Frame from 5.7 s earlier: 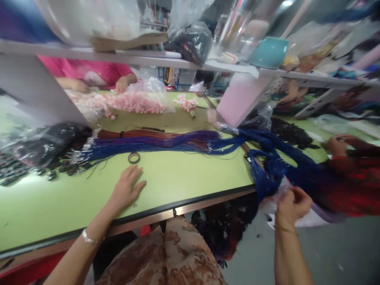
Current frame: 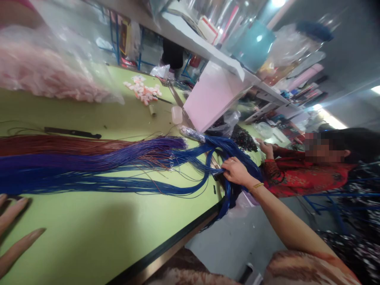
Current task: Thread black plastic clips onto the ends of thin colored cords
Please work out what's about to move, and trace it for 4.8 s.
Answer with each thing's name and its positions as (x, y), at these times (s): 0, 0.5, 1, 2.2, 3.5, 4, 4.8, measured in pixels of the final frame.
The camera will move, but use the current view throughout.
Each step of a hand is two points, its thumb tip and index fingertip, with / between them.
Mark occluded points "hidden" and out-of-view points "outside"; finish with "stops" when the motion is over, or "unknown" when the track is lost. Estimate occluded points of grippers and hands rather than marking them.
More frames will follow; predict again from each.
bundle of blue cords: (131, 186) (124, 185) (128, 180) (164, 208) (164, 195) (156, 220) (130, 244)
bundle of purple cords: (113, 158) (113, 158) (113, 158) (100, 144) (84, 157) stops
right hand: (226, 172)/(225, 172) (212, 178)/(212, 178) (216, 185)/(209, 177) (217, 214)/(215, 213) (203, 176)/(202, 173) (105, 205)/(105, 196) (3, 268)/(53, 210)

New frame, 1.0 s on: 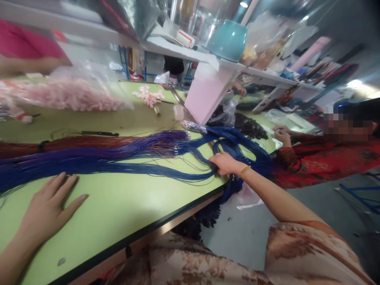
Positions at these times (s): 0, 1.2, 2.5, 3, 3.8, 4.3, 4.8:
small dark tape roll: hidden (57, 196) (57, 196) (57, 196) (49, 226) outside outside
bundle of blue cords: (142, 169) (172, 187) (172, 178) (166, 196) (146, 211) (156, 206) (153, 212)
bundle of purple cords: (119, 150) (119, 139) (109, 148) stops
left hand: (83, 193)/(76, 175) (148, 132)/(138, 131) (151, 199)/(140, 195) (154, 213)/(145, 202) (53, 242)/(59, 231) outside outside
right hand: (220, 170)/(213, 164) (218, 190)/(217, 190) (207, 163)/(207, 161) (125, 178)/(125, 175) (69, 216)/(93, 185) (78, 205)/(84, 196) (48, 223)/(70, 201)

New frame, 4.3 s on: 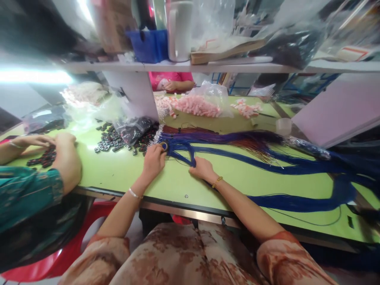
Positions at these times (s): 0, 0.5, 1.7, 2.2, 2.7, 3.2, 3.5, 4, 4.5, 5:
small dark tape roll: (164, 146) (126, 150) (123, 150) stops
bundle of blue cords: (249, 200) (251, 202) (250, 201) (253, 203) (228, 194) (219, 200) (208, 198) (204, 200) (196, 207) (197, 201)
left hand: (163, 154)/(164, 153) (130, 154)/(127, 149) (175, 169)/(179, 169) (177, 162)/(180, 163) (181, 166)/(182, 165) (176, 151)/(180, 158) (175, 155)/(175, 167) (175, 165)/(175, 172) (169, 168)/(170, 185) (165, 166)/(167, 172)
right hand: (193, 168)/(195, 165) (183, 170)/(190, 164) (186, 170)/(187, 168) (185, 168)/(186, 164) (186, 170)/(185, 167) (184, 157)/(184, 154) (171, 147)/(168, 134) (173, 144)/(169, 135) (173, 140)/(174, 135) (173, 143)/(174, 141)

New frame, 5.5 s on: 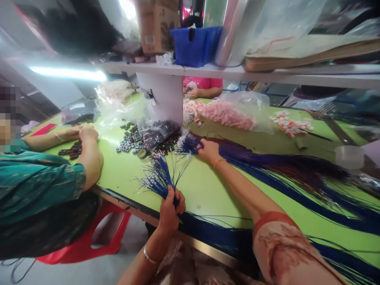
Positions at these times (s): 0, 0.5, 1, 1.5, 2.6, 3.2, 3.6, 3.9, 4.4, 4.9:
bundle of blue cords: (223, 236) (219, 239) (217, 244) (216, 247) (212, 239) stops
thin bunch of blue cords: (229, 158) (226, 165) (222, 169) (223, 165) (218, 169) stops
left hand: (171, 183)/(177, 197) (169, 185)/(176, 191) (174, 186)/(176, 185) (172, 191)/(173, 190) (177, 166)/(177, 167) (177, 167)/(176, 169) (178, 167)/(176, 168) (175, 166)/(174, 166) (167, 165)/(162, 163) (166, 208)/(162, 208)
right hand: (198, 151)/(200, 152) (188, 160)/(188, 160) (183, 165)/(188, 166) (184, 163)/(188, 164) (182, 168)/(184, 169) (179, 167)/(180, 167) (179, 164)/(182, 165) (179, 165)/(182, 165) (180, 160)/(180, 155) (182, 182)/(185, 174)

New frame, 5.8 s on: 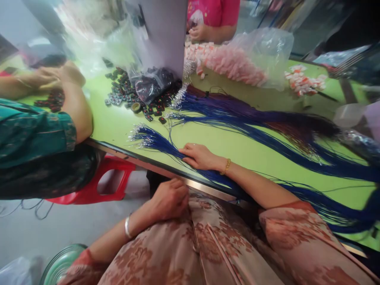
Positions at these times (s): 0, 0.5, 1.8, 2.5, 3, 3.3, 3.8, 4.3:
bundle of blue cords: (223, 179) (231, 185) (218, 147) (238, 152) (244, 153) (254, 151) (240, 152) (261, 150)
right hand: (184, 159)/(179, 154) (186, 157)/(179, 153) (186, 118)/(183, 113) (183, 140)/(185, 140) (191, 141)/(190, 142) (192, 144)/(191, 145) (232, 164)/(232, 149) (246, 182)/(251, 154)

